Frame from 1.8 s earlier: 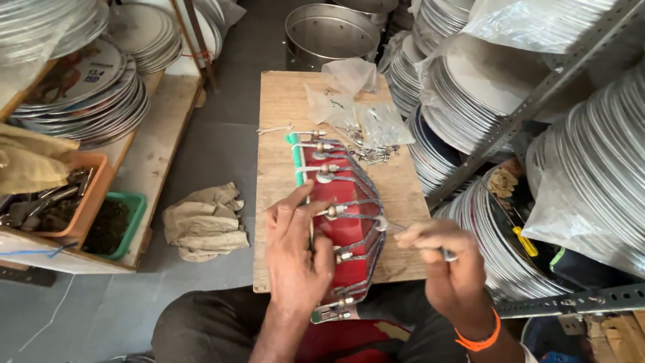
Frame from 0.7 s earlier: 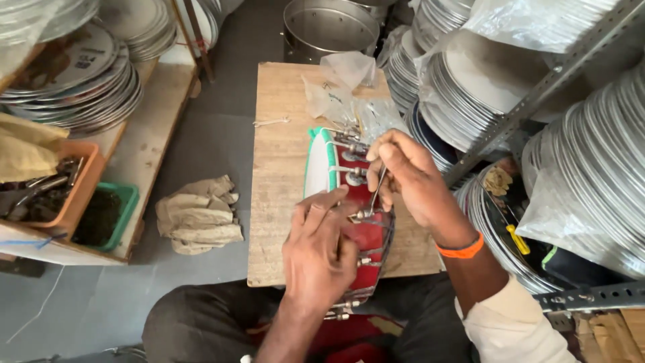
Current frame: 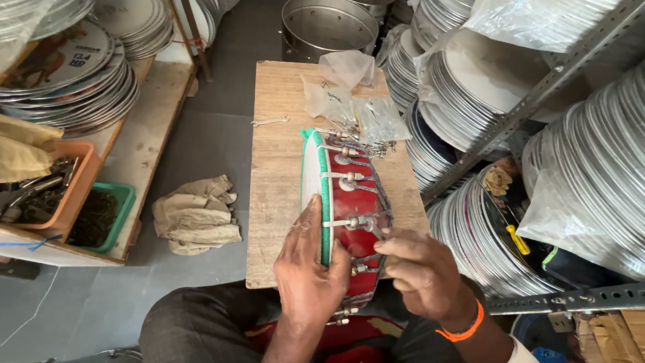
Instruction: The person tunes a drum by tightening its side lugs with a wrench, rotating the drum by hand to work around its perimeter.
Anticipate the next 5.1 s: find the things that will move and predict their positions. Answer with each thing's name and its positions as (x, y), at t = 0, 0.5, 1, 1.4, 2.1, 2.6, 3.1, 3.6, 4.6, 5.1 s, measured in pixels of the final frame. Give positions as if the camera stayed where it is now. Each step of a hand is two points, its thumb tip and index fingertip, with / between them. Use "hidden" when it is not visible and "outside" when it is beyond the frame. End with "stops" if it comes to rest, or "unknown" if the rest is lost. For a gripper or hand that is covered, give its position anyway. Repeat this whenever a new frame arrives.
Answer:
red drum with green rim: (346, 219) (343, 218) (347, 233) (346, 246) (340, 266) (332, 251) (332, 243) (336, 249) (338, 249) (338, 256)
steel open-end wrench: (385, 240) (375, 232) (392, 212) (393, 309) (415, 287) (436, 265) (356, 263) (367, 243) (361, 284) (370, 229)
left hand: (334, 243)/(315, 199) (331, 243)/(310, 200) (330, 259)/(312, 217) (321, 309)/(302, 280) (316, 287)/(330, 262) (307, 264)/(315, 236) (313, 265)/(321, 236) (325, 277)/(335, 246) (317, 274)/(327, 249) (321, 279)/(332, 255)
right hand: (390, 271)/(396, 267) (372, 265)/(377, 257) (427, 172)/(408, 172) (388, 291)/(393, 244) (378, 302)/(386, 259) (453, 267)/(444, 251) (364, 285)/(364, 289) (388, 214)/(378, 216) (351, 321)/(357, 318) (392, 188)/(378, 195)

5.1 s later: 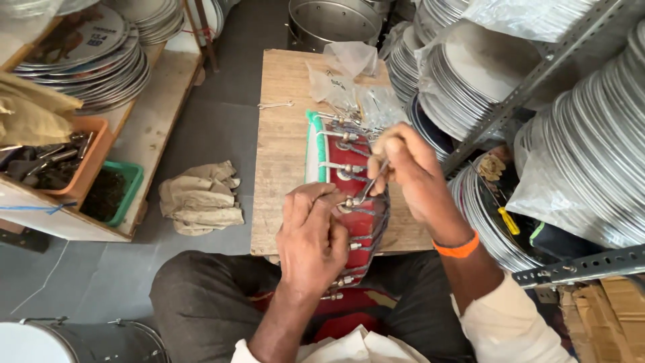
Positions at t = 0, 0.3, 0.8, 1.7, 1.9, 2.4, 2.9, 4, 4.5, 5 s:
steel open-end wrench: (375, 179) (391, 229) (433, 198) (365, 198) (361, 179) (392, 167) (370, 204) (371, 210) (382, 214) (370, 215)
left hand: (331, 221)/(341, 197) (324, 210)/(326, 195) (313, 197)/(320, 168) (327, 195)/(334, 172) (329, 204)/(333, 174) (326, 208)/(335, 179) (330, 209)/(337, 181) (335, 208)/(342, 179) stops
right hand: (395, 140)/(383, 150) (400, 210)/(391, 201) (448, 179)/(440, 177) (369, 223)/(365, 216) (378, 182)/(373, 177) (421, 143)/(409, 147) (370, 233)/(375, 228) (364, 253)/(362, 240) (376, 245)/(382, 237) (360, 254)/(364, 246)

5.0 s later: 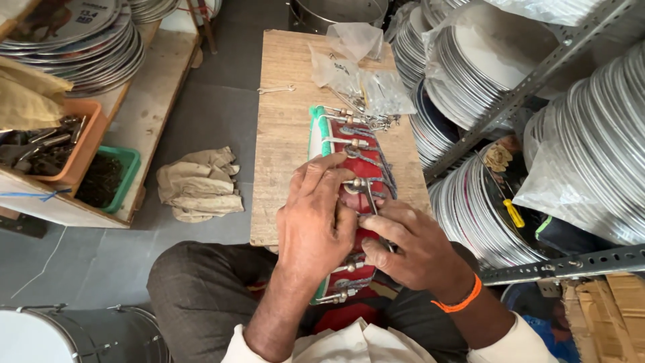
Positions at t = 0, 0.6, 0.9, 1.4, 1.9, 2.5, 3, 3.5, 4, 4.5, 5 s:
red drum with green rim: (351, 200) (351, 208) (359, 203) (344, 196) (347, 160) (364, 149) (341, 150) (333, 150) (346, 153) (357, 171) (356, 196)
steel open-end wrench: (376, 212) (384, 162) (445, 197) (372, 289) (415, 195) (440, 167) (378, 163) (358, 174) (372, 135) (469, 138) (397, 196)
left hand: (340, 204)/(349, 173) (350, 210)/(357, 178) (340, 200)/(349, 173) (332, 188)/(342, 180) (321, 209)/(330, 188) (355, 169)/(365, 123) (333, 176)/(333, 131) (334, 181)/(332, 136) (349, 183)/(348, 136) (363, 226)/(361, 181) (345, 224)/(346, 187)
right hand: (364, 252)/(369, 244) (394, 115)/(380, 127) (470, 168)/(451, 169) (371, 261)/(363, 263) (420, 187)/(422, 162) (447, 152)/(440, 140) (393, 178)/(389, 178) (348, 205)/(342, 195) (387, 106)/(382, 112) (497, 141)/(475, 139) (401, 193)/(388, 178)

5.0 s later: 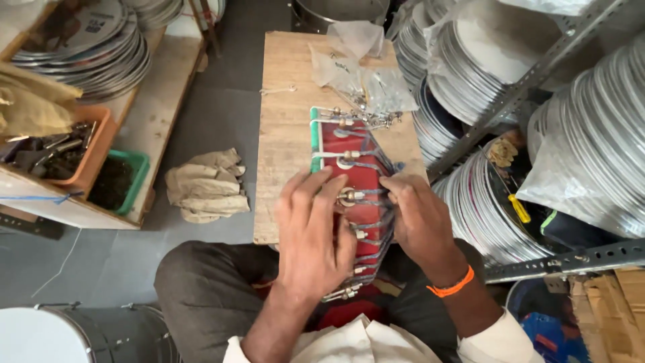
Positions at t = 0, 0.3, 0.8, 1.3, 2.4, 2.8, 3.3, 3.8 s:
red drum with green rim: (355, 200) (357, 191) (355, 192) (354, 191) (359, 191) (357, 195) (357, 220) (372, 203)
steel open-end wrench: (395, 200) (447, 174) (401, 212) (391, 206) (391, 223) (391, 197) (425, 201) (387, 301)
left hand: (343, 227)/(344, 191) (350, 223)/(355, 181) (353, 224)/(358, 182) (357, 226)/(362, 184) (360, 226)/(369, 185) (361, 226)/(365, 183) (352, 229)/(357, 191) (342, 209)/(356, 197)
right hand: (399, 196)/(386, 181) (463, 174)/(463, 159) (414, 229)/(411, 230) (401, 235)/(395, 227) (376, 262)/(378, 250) (414, 187)/(409, 192) (470, 174)/(459, 159) (387, 289)/(380, 268)

